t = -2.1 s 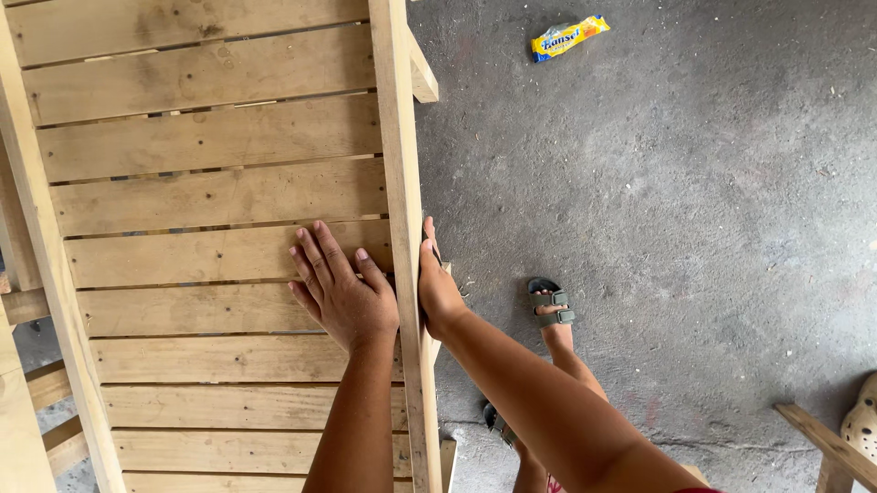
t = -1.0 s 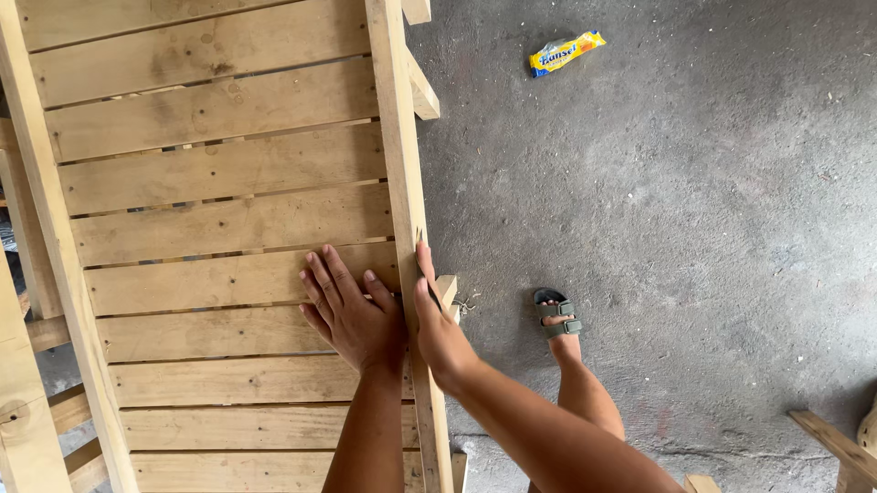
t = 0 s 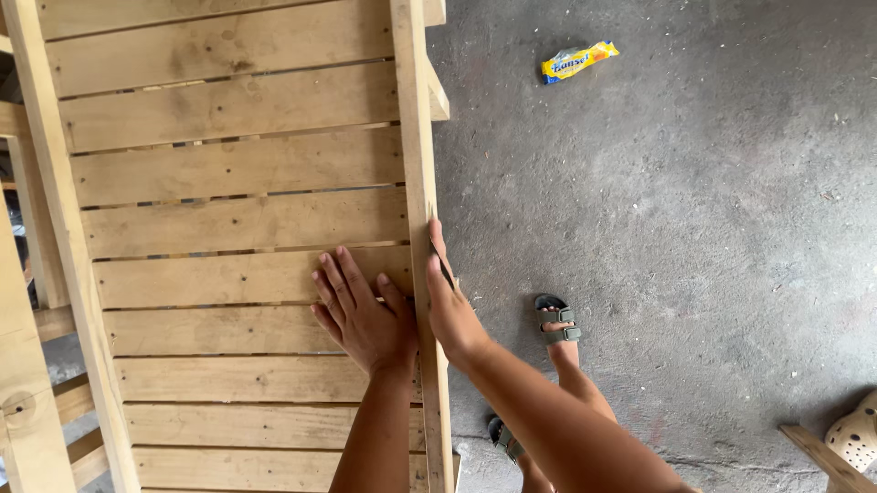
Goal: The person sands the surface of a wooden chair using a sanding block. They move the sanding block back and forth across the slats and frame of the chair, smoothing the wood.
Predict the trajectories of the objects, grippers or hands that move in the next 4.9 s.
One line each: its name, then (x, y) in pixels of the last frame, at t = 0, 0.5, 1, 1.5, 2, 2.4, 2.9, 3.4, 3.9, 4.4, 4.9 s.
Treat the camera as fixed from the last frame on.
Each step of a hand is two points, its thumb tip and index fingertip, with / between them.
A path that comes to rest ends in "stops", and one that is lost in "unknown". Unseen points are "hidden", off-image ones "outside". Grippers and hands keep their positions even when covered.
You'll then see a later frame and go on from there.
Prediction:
black sandpaper sanding block: (438, 252) (436, 228) (429, 201) (448, 197) (419, 34) (414, 91) outside outside outside outside outside
left hand: (380, 275)/(336, 249) (382, 279)/(337, 253) (384, 280)/(340, 255) (405, 271)/(362, 245) (400, 241)/(348, 220) (366, 102)/(322, 71) (355, 113)/(309, 80) (359, 116)/(313, 85) (362, 116)/(317, 84) stops
right hand: (430, 249)/(434, 209) (432, 232)/(436, 194) (424, 202)/(430, 163) (438, 200)/(443, 154) (399, 83)/(391, 33) (418, 140)/(405, 82) outside outside (373, 15)/(393, 6) outside/(428, 2) outside/(424, 5)

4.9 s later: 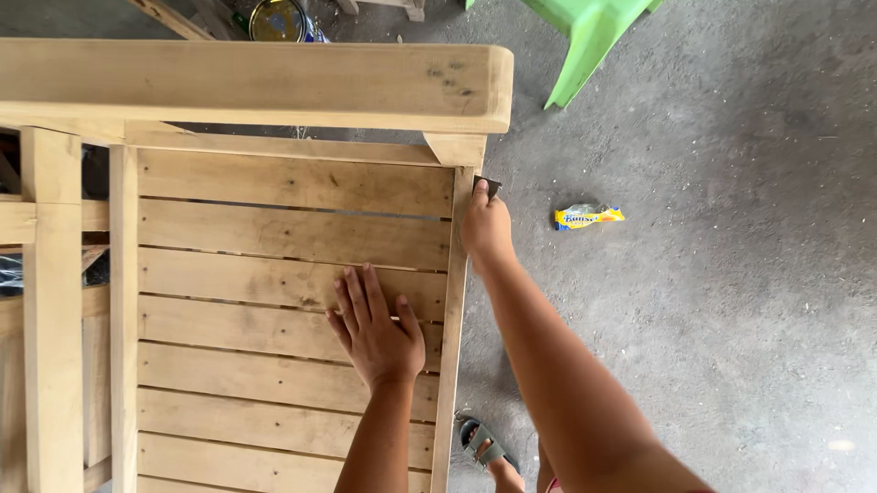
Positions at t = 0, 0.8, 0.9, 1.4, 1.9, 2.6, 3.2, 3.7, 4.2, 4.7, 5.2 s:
black sandpaper sanding block: (486, 189) (478, 210) (479, 192) (477, 196) (477, 194) (470, 273) (466, 313) (471, 319) (479, 288) (473, 282) (451, 284)
left hand: (399, 298)/(363, 266) (396, 294)/(361, 262) (397, 295)/(360, 261) (394, 298)/(358, 265) (392, 298)/(355, 265) (391, 298)/(353, 267) (390, 297)/(354, 264) (393, 297)/(356, 264) (395, 297)/(358, 264) (406, 291)/(368, 259) (443, 308)/(408, 266)
right hand: (482, 177)/(464, 197) (468, 194)/(460, 205) (472, 183)/(457, 192) (473, 181)/(460, 190) (469, 180)/(457, 186) (461, 259)/(459, 234) (458, 305)/(459, 273) (464, 299)/(462, 270) (479, 259)/(464, 258) (465, 288)/(476, 240) (467, 303)/(445, 287)

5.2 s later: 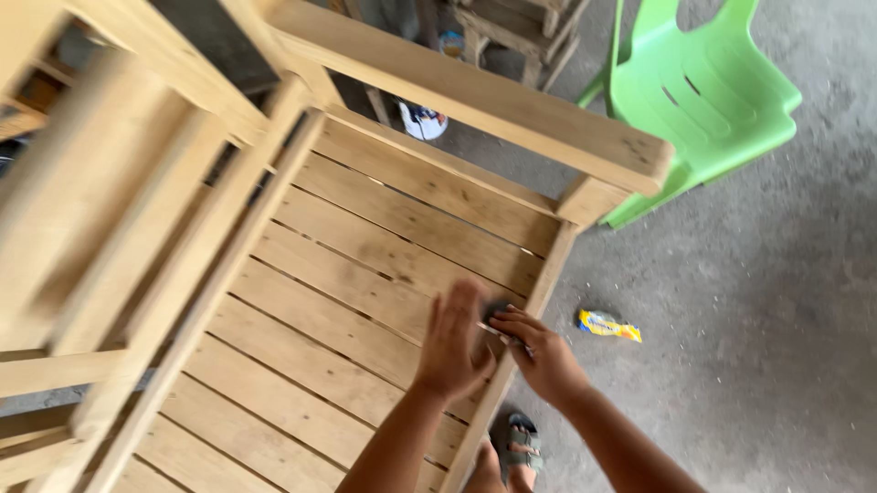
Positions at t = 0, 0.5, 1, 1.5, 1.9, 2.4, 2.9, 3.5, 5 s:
black sandpaper sanding block: (500, 322) (398, 234) (441, 206) (372, 196) (499, 299) (496, 306) (505, 271) (492, 281) (501, 250)
left hand: (490, 338)/(479, 288) (391, 259)/(389, 227) (453, 218)/(442, 195) (392, 197)/(379, 174) (530, 320)/(536, 295) (530, 315)/(536, 287) (532, 291)/(538, 262) (525, 303)/(531, 275) (524, 259)/(533, 238)
right hand: (507, 343)/(495, 322) (563, 261)/(609, 249) (569, 228)/(600, 224) (582, 279)/(601, 279) (577, 271)/(569, 268) (573, 271)/(540, 280) (572, 266)/(539, 271) (573, 264)/(560, 260) (535, 259)/(551, 221)

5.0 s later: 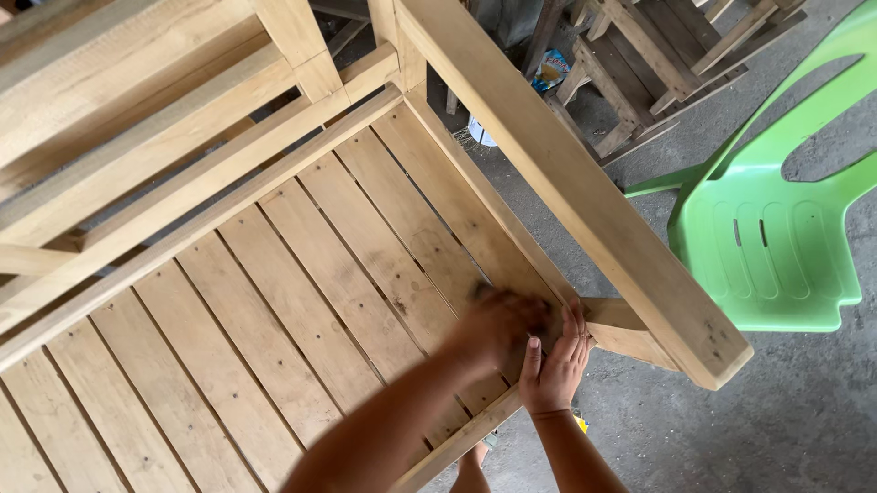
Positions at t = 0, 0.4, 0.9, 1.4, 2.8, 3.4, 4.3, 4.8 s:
black sandpaper sanding block: (504, 307) (503, 303) (495, 291) (437, 211) (479, 234) (508, 261) (487, 253) (522, 299)
left hand: (523, 328)/(542, 311) (496, 329)/(534, 312) (486, 265)/(493, 256) (435, 240)/(438, 203) (493, 257)/(493, 215) (529, 293)/(524, 248) (524, 268)/(495, 232) (548, 313)/(530, 279)
right hand: (534, 335)/(567, 306) (530, 337)/(564, 311) (510, 322)/(507, 307) (546, 348)/(584, 350) (559, 272)/(571, 251) (583, 251)/(569, 256) (573, 359)/(571, 353) (579, 333)/(581, 313)

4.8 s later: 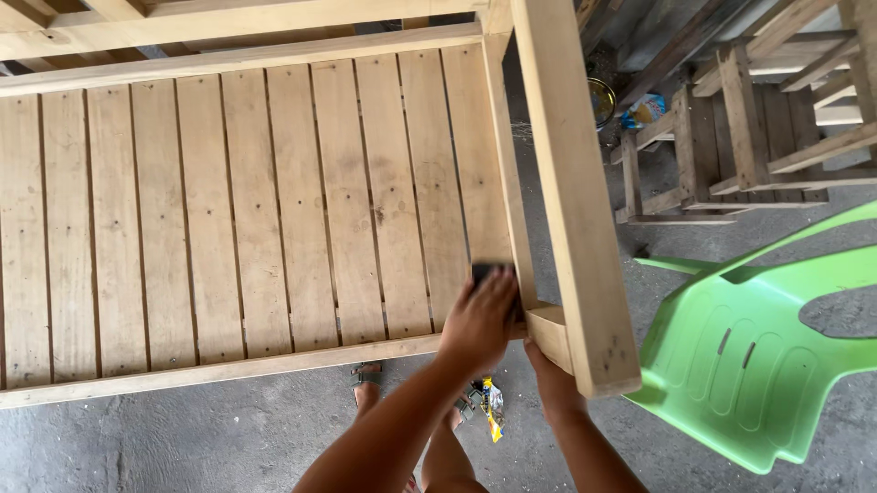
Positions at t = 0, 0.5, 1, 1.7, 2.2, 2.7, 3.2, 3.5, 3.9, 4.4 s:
black sandpaper sanding block: (495, 285) (490, 288) (485, 249) (488, 281) (478, 213) (470, 176) (454, 295) (479, 293) (491, 295) (496, 298)
left hand: (510, 309)/(511, 273) (513, 316)/(510, 280) (508, 279)/(502, 240) (506, 303)/(512, 268) (496, 233)/(490, 201) (495, 189)/(492, 165) (460, 326)/(479, 312) (471, 319)/(489, 307) (488, 325)/(504, 315) (499, 336)/(513, 315)
right hand: (528, 342)/(541, 328) (525, 339)/(539, 326) (528, 341)/(542, 332) (523, 347)/(537, 336) (522, 349)/(531, 345) (526, 345)/(537, 336) (521, 325)/(530, 319) (524, 321)/(532, 315) (537, 324)/(551, 317) (537, 333)/(537, 339)

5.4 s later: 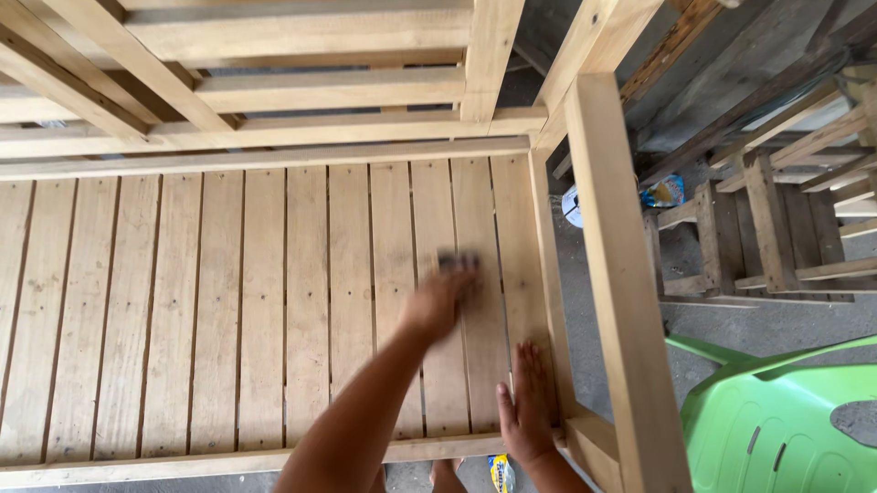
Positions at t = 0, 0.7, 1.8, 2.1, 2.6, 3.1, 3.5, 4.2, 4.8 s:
black sandpaper sanding block: (459, 270) (451, 247) (496, 400) (470, 403) (502, 401) (516, 401) (468, 404) (527, 401) (487, 330)
left hand: (464, 292)/(473, 274) (468, 271)/(472, 249) (497, 435)/(516, 428) (471, 439)/(491, 434) (497, 435)/(515, 431) (512, 436)/(528, 423) (461, 442)/(483, 432) (526, 439)/(543, 423) (502, 354)/(509, 334)
right hand: (501, 384)/(521, 344) (514, 386)/(532, 349) (562, 376)/(565, 341) (583, 384)/(585, 341) (601, 371)/(587, 337) (596, 368)/(584, 337) (590, 368)/(579, 337) (586, 374)/(577, 343) (581, 379)/(572, 346)

